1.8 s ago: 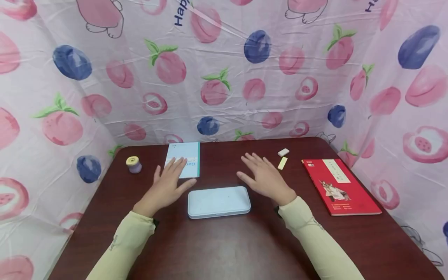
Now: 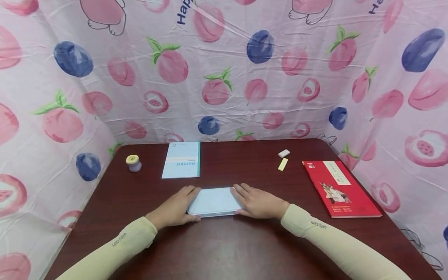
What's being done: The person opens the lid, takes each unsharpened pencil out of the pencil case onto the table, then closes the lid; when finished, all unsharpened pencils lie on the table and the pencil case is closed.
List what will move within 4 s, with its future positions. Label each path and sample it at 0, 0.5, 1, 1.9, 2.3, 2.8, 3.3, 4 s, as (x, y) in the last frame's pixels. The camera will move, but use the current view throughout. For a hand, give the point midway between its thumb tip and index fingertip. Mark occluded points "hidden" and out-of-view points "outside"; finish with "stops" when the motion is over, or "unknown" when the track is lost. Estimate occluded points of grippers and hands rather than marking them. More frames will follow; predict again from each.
light blue pencil case: (218, 201) (219, 201) (218, 194) stops
left hand: (205, 203) (204, 202) (200, 196) (203, 204) stops
right hand: (237, 201) (239, 193) (238, 172) (236, 169) (238, 171) (242, 194) (244, 199) (245, 198)

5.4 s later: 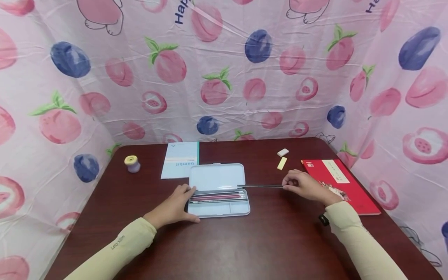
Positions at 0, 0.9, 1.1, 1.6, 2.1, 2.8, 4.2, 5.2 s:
right hand: (287, 188) (297, 191) (296, 190) (294, 187) (270, 185) (241, 198) stops

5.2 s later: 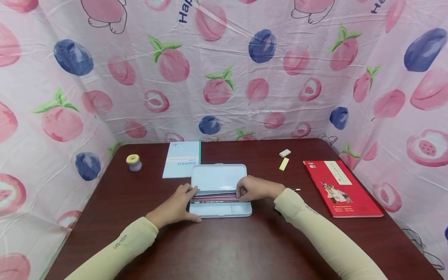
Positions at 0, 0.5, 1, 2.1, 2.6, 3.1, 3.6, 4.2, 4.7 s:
red striped pencil: hidden (218, 196) (219, 197) (263, 194) (276, 197) stops
right hand: (244, 200) (243, 200) (244, 199) (287, 195) (301, 197) (298, 199) (290, 194) (251, 195) (243, 199)

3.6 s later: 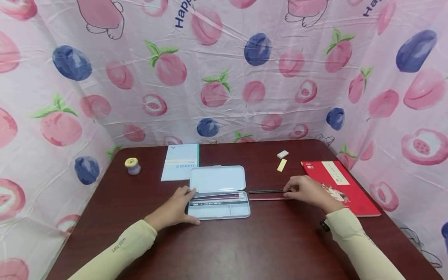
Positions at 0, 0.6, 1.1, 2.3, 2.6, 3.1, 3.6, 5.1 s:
pink striped pencil: hidden hidden hidden hidden hidden (216, 198) (216, 198) (243, 195)
right hand: (288, 195) (249, 196) (241, 200) (242, 200) (241, 200) (241, 201) (242, 201) (267, 195)

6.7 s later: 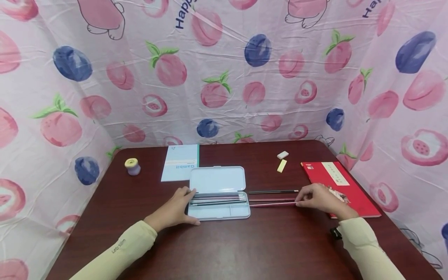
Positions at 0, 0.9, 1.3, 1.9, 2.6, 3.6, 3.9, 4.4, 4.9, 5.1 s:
right hand: (299, 204) (297, 207) (279, 199) (250, 199) (245, 201) (244, 201) (244, 201) (245, 200) (245, 198) (248, 198)

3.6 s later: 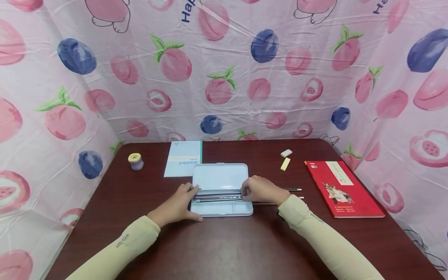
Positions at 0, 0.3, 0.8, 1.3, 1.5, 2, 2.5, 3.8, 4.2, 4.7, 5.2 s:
dark blue pencil: (220, 198) (219, 196) (221, 196) (222, 196) (227, 195) (244, 196) (264, 199) (282, 211) stops
right hand: (247, 199) (247, 199) (248, 198) (248, 196) (251, 196) (269, 197) (288, 200) (311, 209) (307, 213) (310, 215) (300, 204)

